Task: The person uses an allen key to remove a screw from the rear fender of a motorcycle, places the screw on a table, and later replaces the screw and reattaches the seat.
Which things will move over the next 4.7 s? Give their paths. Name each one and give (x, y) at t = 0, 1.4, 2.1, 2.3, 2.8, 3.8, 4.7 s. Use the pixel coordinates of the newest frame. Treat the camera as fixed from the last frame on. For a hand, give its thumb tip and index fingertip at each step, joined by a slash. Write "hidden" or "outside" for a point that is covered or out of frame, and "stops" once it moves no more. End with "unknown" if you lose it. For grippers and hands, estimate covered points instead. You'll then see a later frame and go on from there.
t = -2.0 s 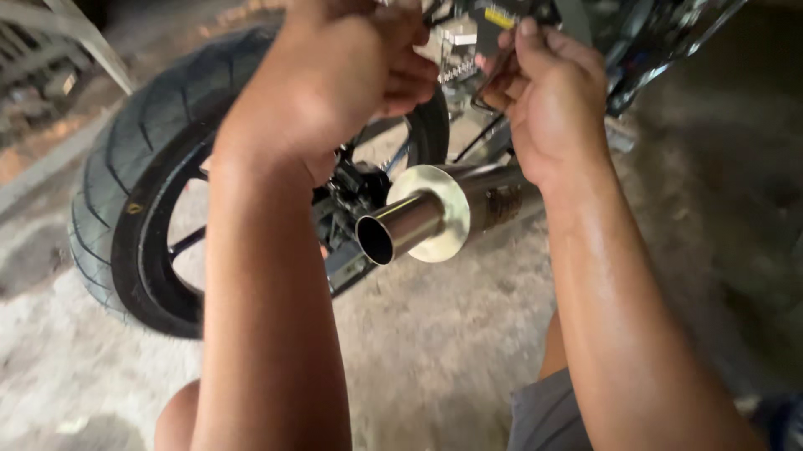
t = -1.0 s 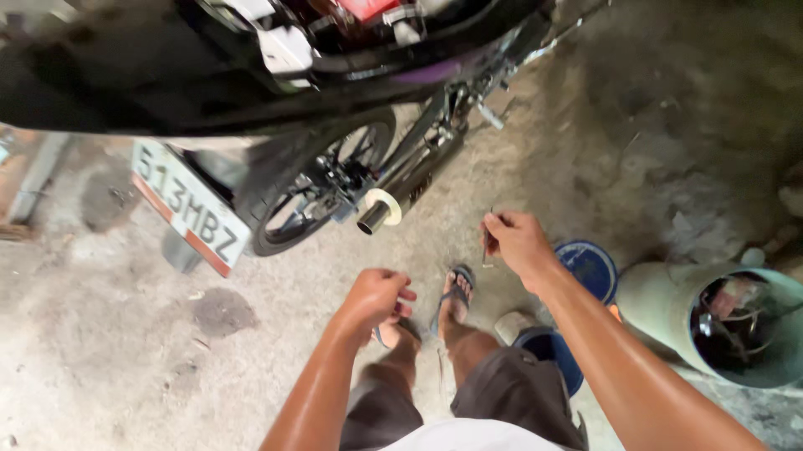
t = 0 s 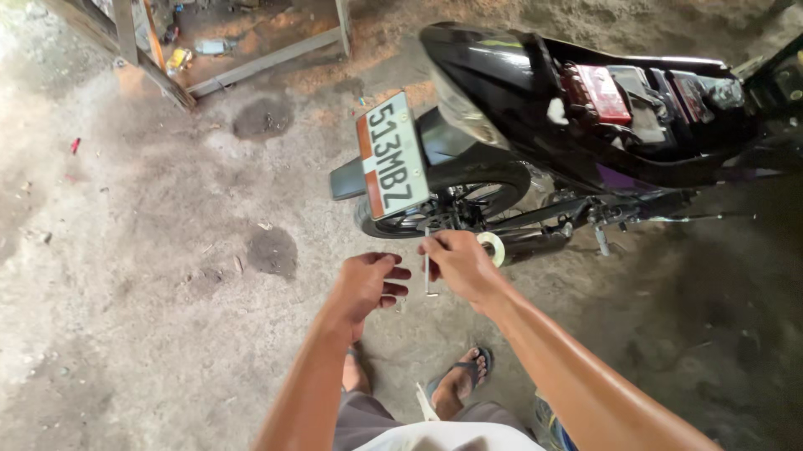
metal allen key: (428, 267) (185, 14) outside outside outside outside outside
left hand: (392, 259)/(402, 262) outside/(186, 14) outside outside outside outside outside
right hand: (426, 239)/(422, 258) (190, 21)/(191, 34) outside outside outside outside outside

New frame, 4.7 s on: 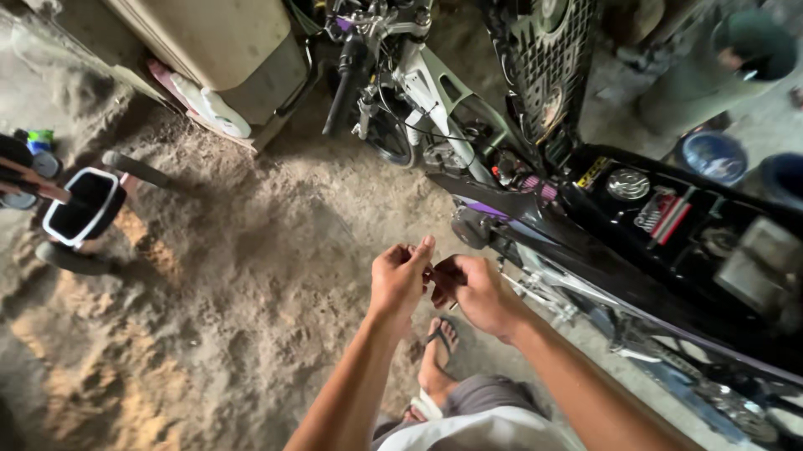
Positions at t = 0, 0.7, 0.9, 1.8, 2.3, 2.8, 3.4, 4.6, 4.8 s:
metal allen key: (433, 277) (522, 236) (550, 247) (700, 406) outside outside outside outside outside
black motorcycle seat with pink flames: (547, 60) (547, 60) (547, 60) (749, 125) outside outside outside stops
left hand: (429, 241)/(424, 264) (488, 144)/(492, 154) (493, 40)/(486, 39) unknown
right hand: (437, 275)/(432, 284) (529, 249)/(522, 264) (555, 264)/(547, 277) (694, 419)/(671, 416) outside outside outside outside outside

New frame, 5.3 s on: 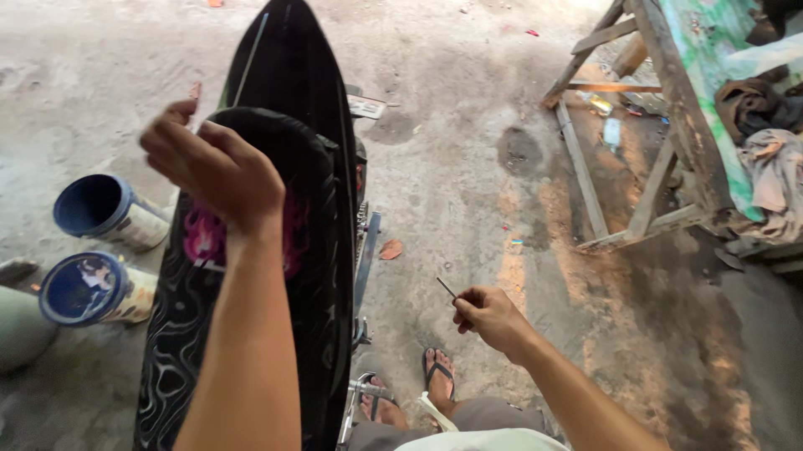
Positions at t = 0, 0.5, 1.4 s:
metal allen key: (449, 291) (428, 275) (567, 272)
left hand: (209, 130)/(200, 113) (390, 223)/(395, 211) (559, 262)/(555, 255)
right hand: (457, 301)/(454, 309) (436, 285)/(435, 295) (573, 283)/(566, 290)

